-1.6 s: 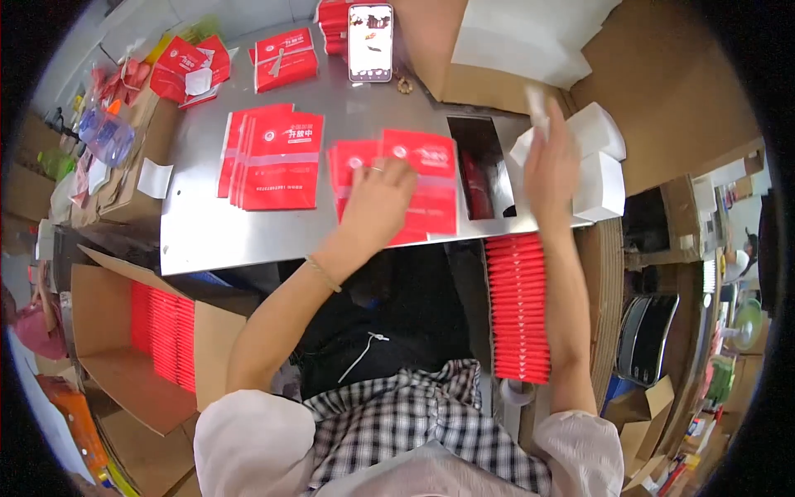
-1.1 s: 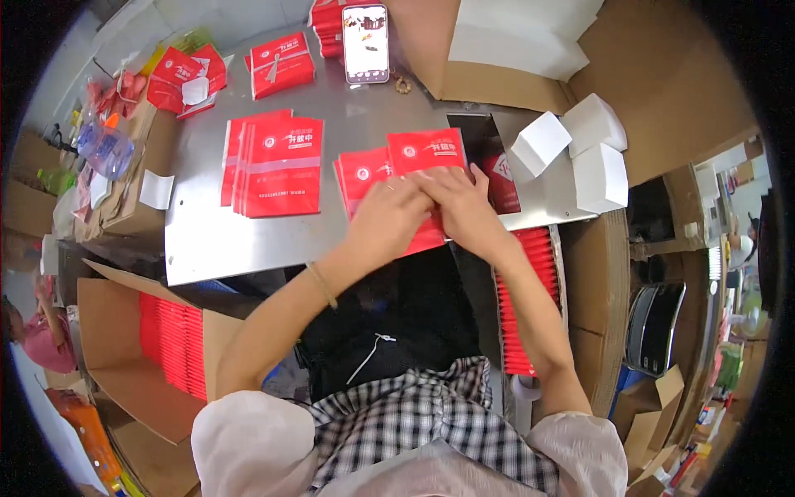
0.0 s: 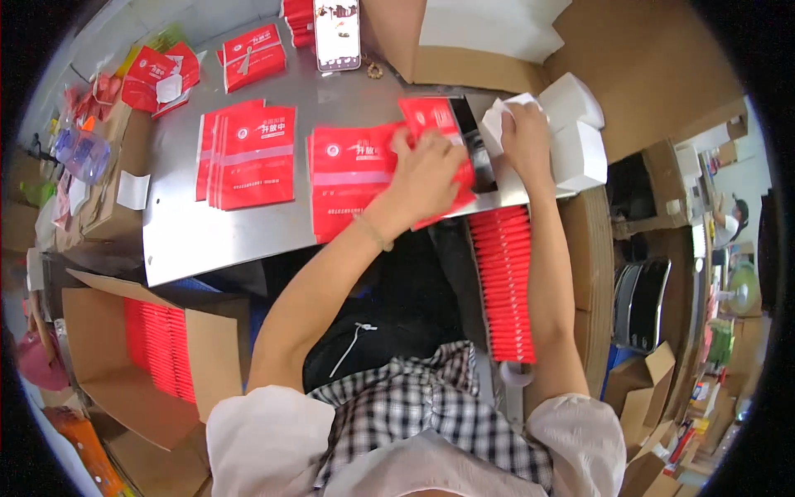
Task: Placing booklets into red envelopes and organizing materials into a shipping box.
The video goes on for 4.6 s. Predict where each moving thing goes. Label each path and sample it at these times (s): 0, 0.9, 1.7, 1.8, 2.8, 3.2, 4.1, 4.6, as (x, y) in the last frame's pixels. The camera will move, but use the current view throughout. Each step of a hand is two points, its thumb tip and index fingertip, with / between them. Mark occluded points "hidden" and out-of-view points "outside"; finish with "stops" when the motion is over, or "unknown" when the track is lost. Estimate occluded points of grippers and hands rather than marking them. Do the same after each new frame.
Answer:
red printed envelope: (356, 181) (411, 163) (432, 175) (435, 161) (485, 167) hidden hidden hidden
red printed envelope: hidden (321, 181) (321, 181) (321, 181) (406, 172) (410, 172) (447, 141) (480, 155)
white folded booklet: (507, 117) (414, 160) (435, 174) (439, 161) hidden hidden hidden hidden
white folded booklet: hidden hidden hidden hidden (409, 176) (422, 161) hidden hidden
white folded booklet: hidden hidden hidden hidden hidden hidden (504, 125) (417, 196)
left hand: (458, 188)/(457, 155) (401, 198)/(403, 181) (418, 205)/(407, 171) (426, 194)/(415, 164) (385, 206)/(394, 191) (412, 199)/(424, 167) (461, 189)/(460, 154) (383, 174)/(394, 158)
right hand: (508, 120)/(514, 112) (458, 167)/(446, 151) (474, 162)/(470, 155) (485, 150)/(486, 141) (424, 193)/(402, 174) (519, 135)/(520, 131) (508, 130)/(510, 124) (438, 191)/(414, 171)

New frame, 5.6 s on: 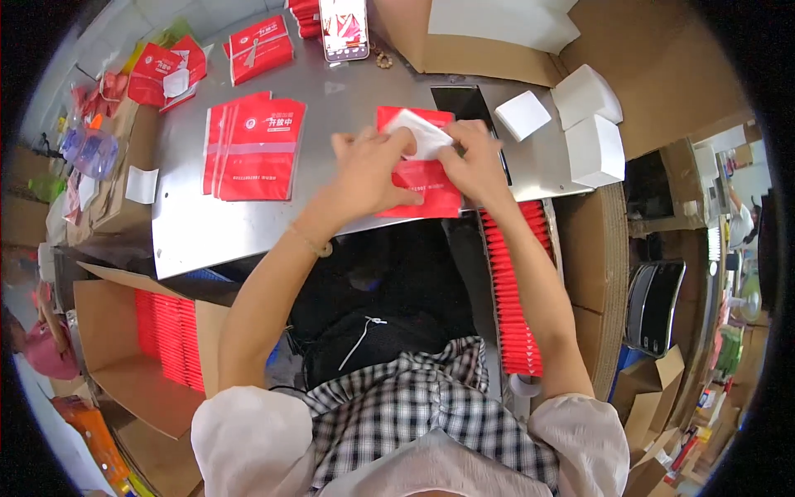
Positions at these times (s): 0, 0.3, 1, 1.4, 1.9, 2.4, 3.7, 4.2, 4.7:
red printed envelope: (417, 162) (416, 171) (419, 137) (459, 154) hidden hidden hidden hidden hidden
red printed envelope: hidden hidden (426, 193) (417, 177) (411, 172) (411, 171) (422, 167) (413, 174) (406, 157)
small stack of white booklets: (522, 117) (522, 117) (522, 117) (510, 109) (515, 126) (541, 161) stops
white folded booklet: (419, 134) (422, 170) (434, 136) hidden hidden hidden hidden hidden hidden
left hand: (415, 205)/(404, 160) (410, 205)/(399, 167) (424, 175)/(414, 146) (409, 180)/(408, 151) (418, 172)/(411, 141) (404, 194)/(401, 169) (391, 172)/(399, 158) (390, 184)/(396, 172) (531, 198)/(534, 156)
right hand: (442, 150)/(442, 145) (443, 174)/(441, 167) (475, 125)/(490, 121) (504, 131)/(498, 103) (540, 138)/(548, 128) (539, 175)/(543, 171) (451, 195)/(424, 180) (423, 192)/(400, 173) (602, 170)/(605, 126)

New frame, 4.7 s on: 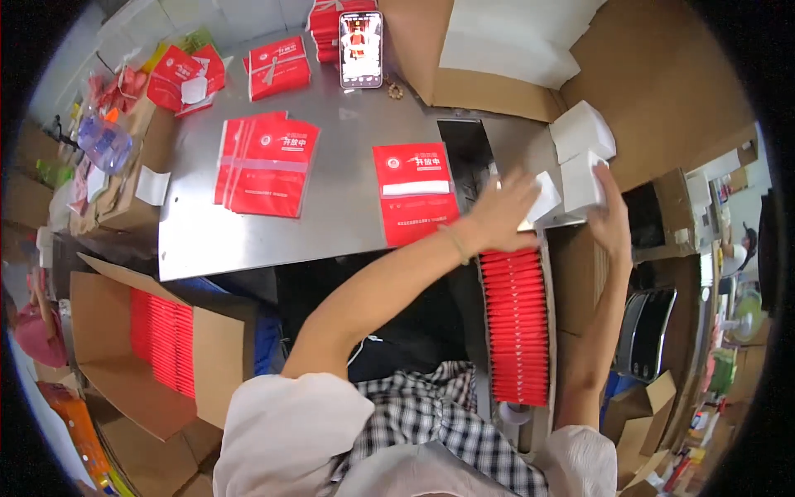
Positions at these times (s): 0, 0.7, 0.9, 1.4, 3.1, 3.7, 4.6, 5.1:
red printed envelope: (272, 166) (272, 166) (272, 166) (272, 166) (419, 179) (420, 174) (452, 163) (490, 183)
red printed envelope: hidden hidden hidden hidden hidden hidden (400, 185) (414, 196)
small stack of white booklets: (540, 199) (449, 221) (459, 215) (431, 144) hidden hidden hidden hidden
tall stack of white booklets: (583, 181) (546, 157) (531, 152) stops
white folded booklet: hidden hidden hidden hidden hidden hidden (534, 136) (427, 193)
left hand: (530, 231)/(535, 192) (431, 210)/(442, 208) (436, 196)/(464, 200) (420, 240)/(417, 196) (403, 197)/(407, 185) (423, 210)/(416, 173) (465, 200)/(462, 171) (395, 195)/(396, 186)
right hand: (597, 207)/(602, 166) (567, 165)/(567, 154) (511, 216)/(502, 200) (449, 154)/(451, 136) (433, 198)/(412, 177) (546, 151)/(543, 143) (537, 145)/(539, 140) (450, 208)/(437, 192)

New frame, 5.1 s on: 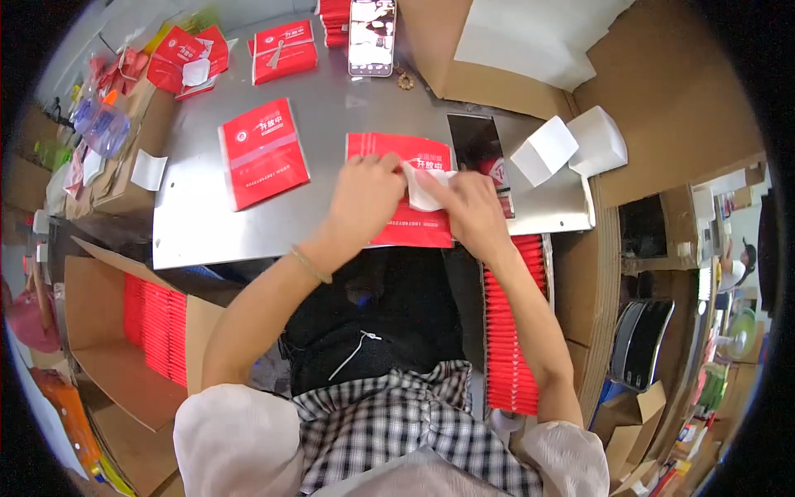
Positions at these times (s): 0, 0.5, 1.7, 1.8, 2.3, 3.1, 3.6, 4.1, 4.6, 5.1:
red printed envelope: (412, 190) (415, 178) (443, 144) (461, 164) (496, 179) hidden hidden hidden hidden hidden
red printed envelope: hidden hidden (392, 194) (392, 194) (423, 192) (424, 185) (429, 187) (426, 178) (433, 173) hidden
white folded booklet: hidden hidden hidden hidden hidden hidden (505, 113) (463, 102) (449, 171) hidden
left hand: (392, 188)/(394, 178) (411, 217)/(410, 192) (452, 191)/(448, 164) (468, 198)/(468, 172) (406, 195)/(410, 172) (417, 220)/(422, 205) (420, 231)/(423, 188) (422, 221)/(423, 174) (438, 211)/(435, 171) (399, 184)/(409, 172)
right hand: (451, 204)/(437, 188) (523, 161)/(519, 150) (531, 140)/(542, 136) (541, 137)/(545, 133) (540, 147)/(542, 139) (459, 192)/(445, 170) (505, 137)/(508, 130) (485, 130)/(476, 129) (500, 158)/(503, 153) (504, 154)/(504, 134)

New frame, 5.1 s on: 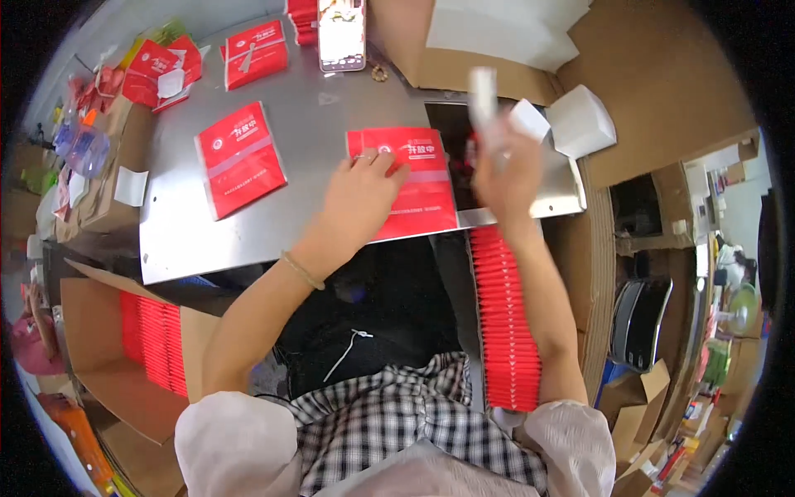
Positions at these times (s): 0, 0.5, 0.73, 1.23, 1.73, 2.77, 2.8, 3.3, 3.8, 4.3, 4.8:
red printed envelope: (409, 180) (397, 175) (407, 168) (410, 181) (451, 169) hidden hidden hidden hidden hidden hidden
red printed envelope: hidden hidden hidden hidden (399, 180) (401, 173) (401, 173) (401, 172) (396, 174) (424, 138) hidden
red printed envelope: hidden hidden hidden hidden hidden hidden hidden hidden hidden (378, 186) (401, 186)
white folded booklet: (483, 99) (419, 168) hidden hidden hidden hidden hidden hidden hidden hidden hidden
white folded booklet: hidden hidden (520, 124) (417, 187) hidden hidden hidden hidden hidden hidden hidden
white folded booklet: hidden hidden hidden hidden hidden hidden hidden (520, 117) (494, 94) (442, 138) hidden
white folded booklet: hidden hidden hidden hidden hidden hidden hidden hidden hidden (499, 120) (412, 193)
left hand: (380, 177)/(389, 164) (402, 219)/(408, 207) (411, 205)/(411, 172) (403, 230)/(396, 176) (394, 188)/(399, 152) (397, 206)/(394, 165) (398, 206)/(395, 164) (399, 211)/(393, 165) (391, 217)/(383, 170) (442, 180)/(436, 150) (376, 178)/(381, 172)
right hand: (486, 139)/(485, 118) (441, 187)/(423, 168) (519, 137)/(518, 128) (439, 182)/(434, 174) (515, 129)/(520, 113) (510, 133)/(515, 122) (509, 134)/(514, 123) (507, 140)/(511, 125) (481, 115)/(494, 96) (502, 127)/(512, 123) (428, 203)/(409, 185)

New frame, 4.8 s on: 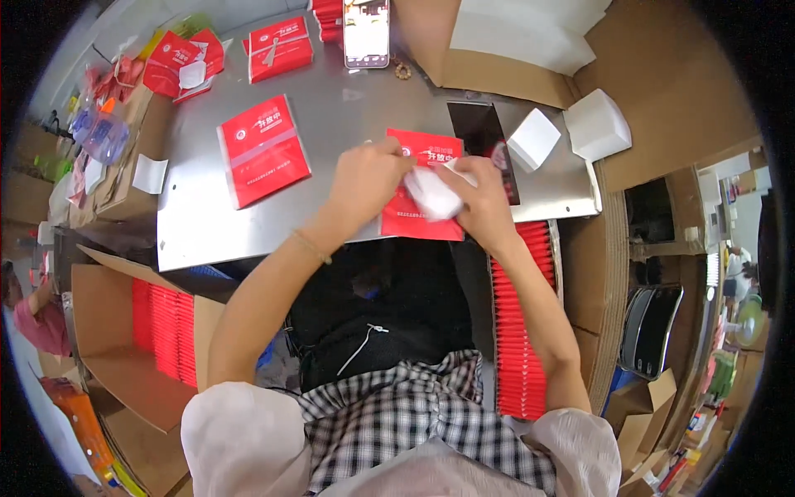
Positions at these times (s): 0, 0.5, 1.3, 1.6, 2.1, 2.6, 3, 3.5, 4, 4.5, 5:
red printed envelope: (422, 184) (434, 176) (450, 143) (472, 167) hidden hidden hidden hidden hidden hidden hidden
red printed envelope: (263, 149) (263, 149) (263, 149) (263, 149) (401, 172) (410, 166) (410, 164) (413, 171) (473, 171) (473, 171) hidden
stack of red envelopes: (261, 152) (261, 152) (261, 152) (261, 152) (394, 178) (404, 172) (404, 172) (404, 172) (404, 172) (418, 173) (409, 177)
tall stack of white booklets: (596, 124) (596, 124) (596, 124) (596, 124) (596, 124) (596, 124) (596, 124) (596, 124) (595, 121) (567, 136) (569, 135)
white folded booklet: (434, 191) (440, 176) (464, 146) hidden hidden hidden hidden hidden hidden hidden hidden
white folded booklet: hidden hidden hidden (538, 140) (394, 209) (420, 159) hidden hidden hidden hidden hidden
white folded booklet: hidden hidden hidden hidden hidden (534, 133) (551, 116) (430, 168) hidden hidden hidden
left hand: (398, 176)/(403, 169) (421, 214)/(423, 186) (453, 189)/(445, 159) (344, 160)/(342, 129) (381, 170)/(383, 158) (408, 203)/(413, 169) (408, 207)/(402, 165) (423, 211)/(417, 174) (524, 284)/(525, 255) (474, 167)/(484, 157) (415, 173)/(423, 149)
right hand: (449, 202)/(431, 183) (522, 156)/(522, 142) (511, 140)/(518, 131) (537, 159)/(537, 149) (421, 196)/(398, 179) (537, 151)/(535, 143) (548, 129)/(558, 109) (470, 173)/(463, 165) (615, 145)/(619, 112) (549, 146)/(546, 134) (541, 138)/(545, 124)

